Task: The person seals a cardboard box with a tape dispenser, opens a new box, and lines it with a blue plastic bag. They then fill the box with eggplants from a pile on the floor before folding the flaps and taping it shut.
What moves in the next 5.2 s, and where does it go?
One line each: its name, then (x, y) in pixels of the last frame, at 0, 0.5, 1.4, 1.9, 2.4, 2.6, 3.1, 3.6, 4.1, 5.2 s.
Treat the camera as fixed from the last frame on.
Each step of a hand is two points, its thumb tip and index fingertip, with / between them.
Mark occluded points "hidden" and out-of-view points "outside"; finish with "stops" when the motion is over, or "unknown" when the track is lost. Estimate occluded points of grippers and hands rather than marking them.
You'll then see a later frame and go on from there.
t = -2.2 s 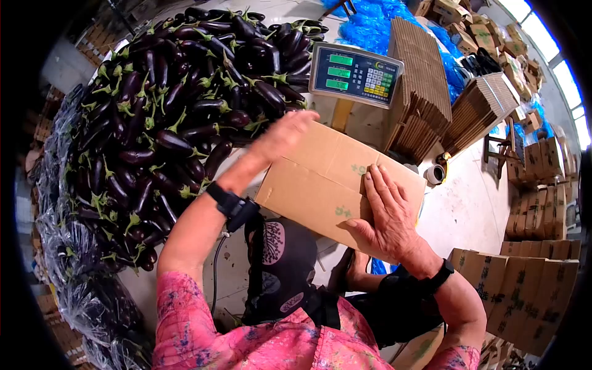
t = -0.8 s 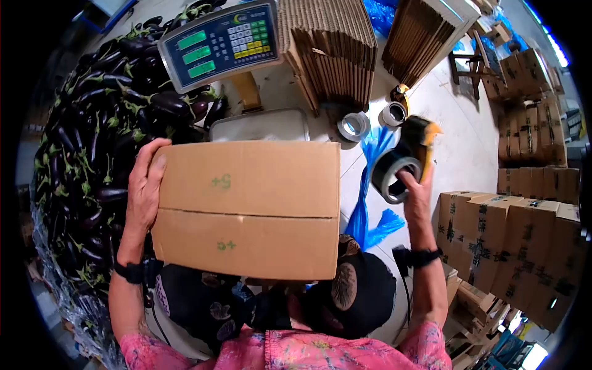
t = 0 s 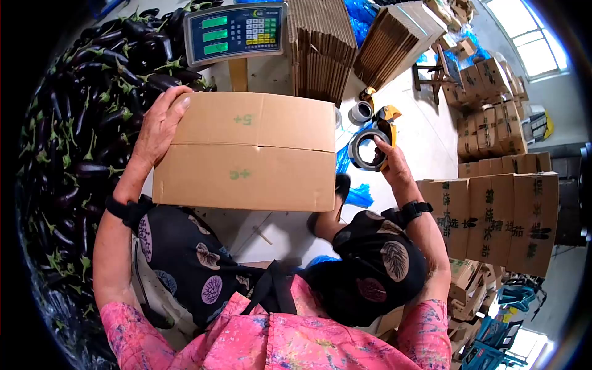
cardboard box: (245, 151) (246, 152) (234, 163) (234, 163) (234, 163) (234, 163) (234, 163) (224, 162) (230, 161) (238, 147)
yellow tape dispenser: (374, 142) (403, 95) (231, 118) (224, 121) (210, 128) (217, 129) (200, 134) (198, 133) (200, 130) (363, 155)
left hand: (186, 99)/(187, 92) (187, 99)/(189, 91) (152, 97)/(166, 88) (161, 105)/(184, 120) (165, 116)/(168, 125) (116, 133)/(118, 137) (142, 141)/(143, 150) (187, 147)/(185, 146) (188, 125)/(199, 127) (192, 98)/(190, 79)
right hand: (376, 139)/(377, 141) (424, 111)/(403, 97) (245, 155)/(257, 101) (240, 155)/(249, 105) (233, 162)/(243, 109) (241, 165)/(255, 115) (227, 161)/(236, 115) (227, 157)/(233, 111) (229, 155)/(235, 108) (370, 179)/(385, 150)

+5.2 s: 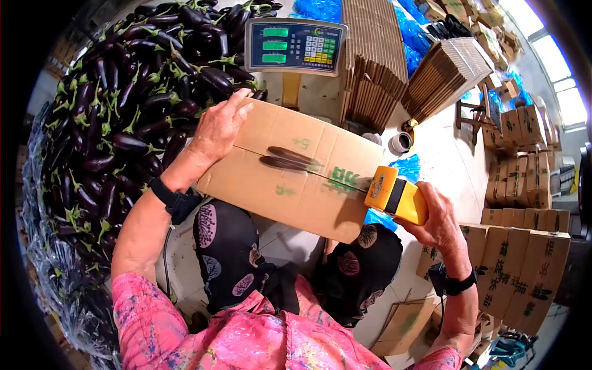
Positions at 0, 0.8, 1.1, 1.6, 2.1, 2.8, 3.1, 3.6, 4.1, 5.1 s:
cardboard box: (289, 168) (311, 173) (311, 175) (304, 169) (312, 169) (299, 166) (289, 164) (271, 155) (292, 170) (270, 183)
yellow tape dispenser: (396, 196) (394, 214) (403, 220) (370, 187) (404, 206) stops
blue plastic bag: (400, 176) (400, 176) (400, 176) (400, 176) (400, 176) (379, 199) (376, 209) (365, 210) stops
left hand: (249, 108)/(249, 88) (252, 104)/(252, 91) (253, 104)/(254, 90) (244, 103)/(247, 90) (249, 101)/(249, 91) (238, 98)/(239, 90) (227, 98)/(230, 88) (199, 94)/(206, 87) (209, 131)/(215, 131) (216, 146)/(222, 141)
right hand: (398, 218)/(416, 194) (384, 227)/(400, 211) (395, 231)/(410, 218) (371, 198)/(375, 186) (417, 205)/(404, 205) (359, 225)/(358, 221) (336, 259)/(336, 260) (343, 182)/(334, 183) (341, 215)/(338, 187) (358, 162)/(345, 169)

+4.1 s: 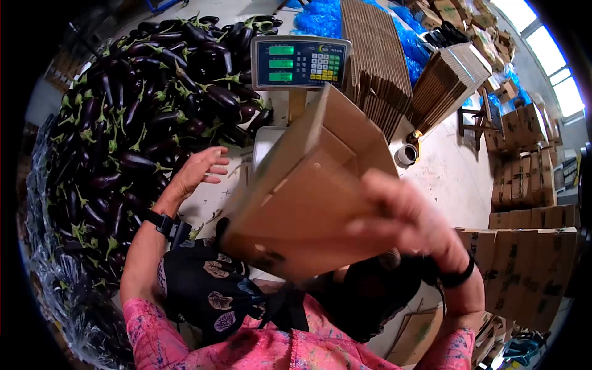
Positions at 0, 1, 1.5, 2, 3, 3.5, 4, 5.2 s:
cardboard box: (310, 190) (277, 201) (291, 208) (285, 208) stops
blue plastic bag: (375, 224) (375, 224) (375, 224) (375, 224) (400, 151) (337, 166) (340, 185) (317, 197)
left hand: (219, 151)/(225, 150) (226, 166)/(231, 161) (237, 174)/(241, 173) (195, 195)/(198, 193) (415, 221)/(417, 189) (249, 215)/(257, 214) (280, 215)/(293, 168) (273, 172)/(280, 161)
right hand: (358, 231)/(354, 204) (367, 177)/(355, 185) (348, 199)/(346, 189) (380, 240)/(392, 240) (441, 171)/(428, 146) (476, 135)/(473, 126) (411, 178)/(410, 155) (312, 197)/(309, 175)

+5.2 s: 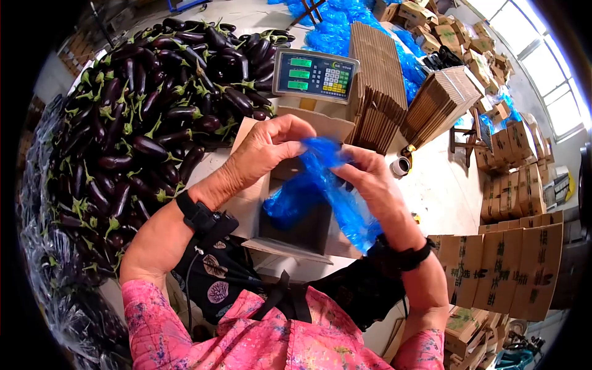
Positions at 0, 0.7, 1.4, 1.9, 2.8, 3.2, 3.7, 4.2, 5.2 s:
blue plastic bag: (324, 190) (311, 168) (306, 179) (296, 178) (293, 159) (298, 172) (298, 162) (307, 159) (303, 191)
left hand: (305, 146)/(310, 139) (284, 122)/(288, 124) (191, 119)/(193, 125) (203, 120)/(205, 127) (204, 106)/(205, 114) (219, 159)/(223, 168) (192, 162)/(189, 153) (263, 173)/(271, 149) (208, 255)/(221, 239)
right hand: (333, 168)/(329, 155) (343, 160)/(342, 152) (441, 183)/(435, 179) (388, 161)/(392, 138) (363, 96)/(362, 106) (372, 129)/(372, 121) (332, 169)/(331, 167) (334, 166)/(345, 170) (326, 288)/(318, 283)

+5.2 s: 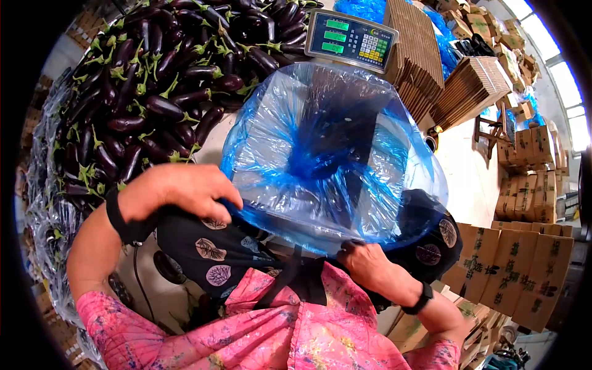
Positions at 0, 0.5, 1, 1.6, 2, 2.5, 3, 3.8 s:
cardboard box: (319, 166) (319, 166) (320, 163) (291, 151) (269, 151) stops
blue plastic bag: (328, 159) (325, 151) (324, 164) (329, 154) (331, 137) (330, 124) (328, 125) (323, 120)
curved purple eggplant: (167, 267) (167, 267) (167, 267) (167, 267) (167, 267) (160, 265) (166, 233) (174, 233)
left hand: (225, 222)/(240, 205) (234, 148)/(239, 136) (258, 171)/(270, 159) (248, 178)/(255, 181) (231, 291)/(226, 282) (167, 268)/(159, 273) (163, 243)/(171, 238) (241, 315)/(235, 301)
right hand: (348, 265)/(340, 259) (395, 221)/(399, 220) (312, 185)/(310, 171) (318, 177)/(311, 172) (322, 174)/(316, 166) (337, 167)/(332, 174) (323, 184)/(325, 181) (317, 187)/(320, 181)

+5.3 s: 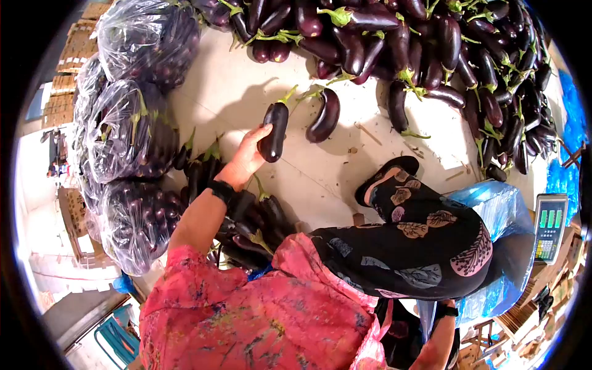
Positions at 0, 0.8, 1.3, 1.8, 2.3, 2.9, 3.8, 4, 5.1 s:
cardboard box: (498, 248) (498, 248) (498, 248) (498, 248) (488, 277) (503, 262) (470, 257) (487, 254) (475, 255)
blue plastic bag: (498, 244) (497, 247) (498, 246) (494, 249) (478, 269) (478, 256) (456, 249) (469, 247) (459, 254)
short dark eggplant: (274, 131) (245, 136) stops
long purple eggplant: hidden (278, 183) (304, 135) (301, 121) (279, 105) stops
left hand: (267, 125)/(278, 125) (265, 188)/(271, 180) (284, 135)/(311, 138) (299, 116)/(312, 121) (350, 216)/(355, 209) (355, 172)/(350, 163) (478, 153)/(473, 149) (495, 203)/(497, 198) (466, 34)/(467, 22)
right hand: (438, 266)/(439, 259) (432, 278)/(434, 272) (434, 274)/(436, 267) (436, 273)/(439, 266) (490, 272)/(496, 264) (505, 281)/(505, 277) (493, 280)/(496, 279) (496, 274)/(499, 274) (493, 284)/(488, 283)

